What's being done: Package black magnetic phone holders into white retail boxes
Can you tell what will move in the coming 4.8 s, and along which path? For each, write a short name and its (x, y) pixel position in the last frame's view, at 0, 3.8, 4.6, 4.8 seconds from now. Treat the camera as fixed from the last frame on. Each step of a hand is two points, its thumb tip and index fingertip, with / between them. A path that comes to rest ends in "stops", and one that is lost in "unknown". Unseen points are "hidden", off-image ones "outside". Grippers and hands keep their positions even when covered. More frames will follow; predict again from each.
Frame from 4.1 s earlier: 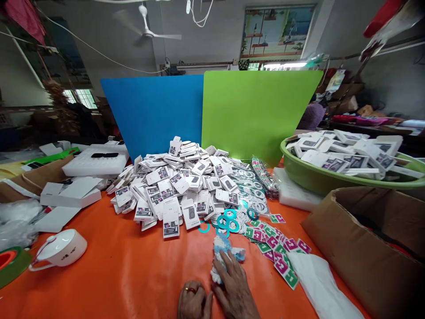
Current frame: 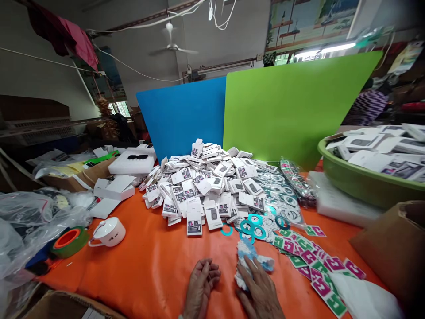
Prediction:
right hand: (241, 288)/(238, 265) (242, 289)/(236, 281) stops

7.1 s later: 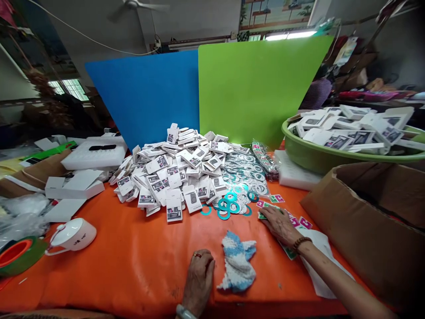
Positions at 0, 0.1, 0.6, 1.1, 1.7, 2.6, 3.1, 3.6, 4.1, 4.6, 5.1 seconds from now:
bunch of teal and white rings: (228, 206) (228, 206) (228, 206) (228, 206) (228, 206) (228, 206) (229, 204) (230, 198) stops
left hand: (210, 260)/(216, 261) (210, 261)/(216, 262) (210, 260)/(216, 262) (210, 260)/(216, 264) (207, 260)/(215, 264) (212, 235)/(206, 221) (225, 225)/(216, 210) (228, 222)/(223, 207) (229, 220)/(225, 206) (226, 217)/(221, 209) (225, 217)/(221, 208)
right hand: (262, 217)/(258, 212) (265, 219)/(262, 212) (253, 232)/(249, 219) (234, 235)/(232, 223) (233, 237)/(234, 224) (234, 236)/(233, 224) (235, 221)/(240, 209) (233, 207)/(233, 200) (234, 205)/(232, 197) (235, 204)/(236, 197) (230, 205)/(235, 198)

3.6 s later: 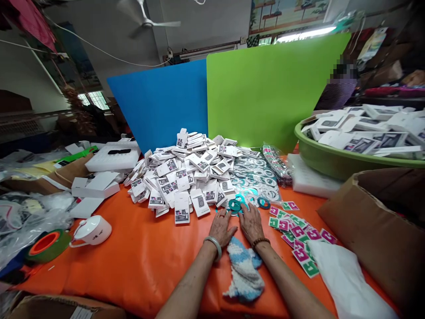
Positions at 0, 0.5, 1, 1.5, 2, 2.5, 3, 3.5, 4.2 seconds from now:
left hand: (236, 228)/(231, 212) (237, 225)/(233, 211) (234, 222)/(229, 214) (232, 222)/(228, 213) (233, 223)/(229, 213) (231, 220)/(227, 213) (229, 217)/(219, 201) (224, 216)/(220, 201) (226, 217)/(223, 205)
right hand: (241, 212)/(242, 205) (242, 211)/(240, 202) (244, 209)/(245, 203) (238, 210)/(243, 203) (237, 212)/(239, 204) (236, 207)/(238, 200) (237, 205)/(240, 198) (227, 210)/(224, 205) (230, 208)/(230, 200)

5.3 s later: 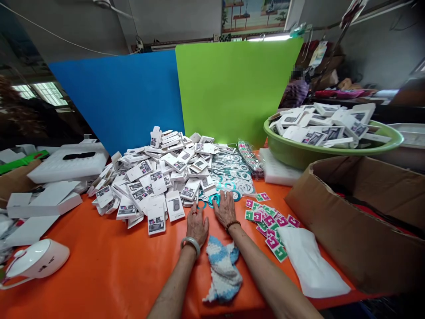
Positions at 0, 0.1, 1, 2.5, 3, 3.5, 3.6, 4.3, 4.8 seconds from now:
stack of white foam sleeves: (310, 261) (310, 261) (310, 261) (310, 261) (310, 261) (310, 261) (310, 261) (309, 263) (313, 272)
pink and green sticker: (262, 197) (262, 197) (262, 197) (262, 197) (261, 197) (261, 204) stops
right hand: (215, 200)/(221, 191) (216, 199)/(220, 189) (218, 203)/(221, 195) (216, 216)/(215, 210) (259, 188)/(262, 189) (260, 199)/(261, 200) (269, 204)/(267, 201) (329, 266)/(316, 240) (326, 269)/(313, 251)

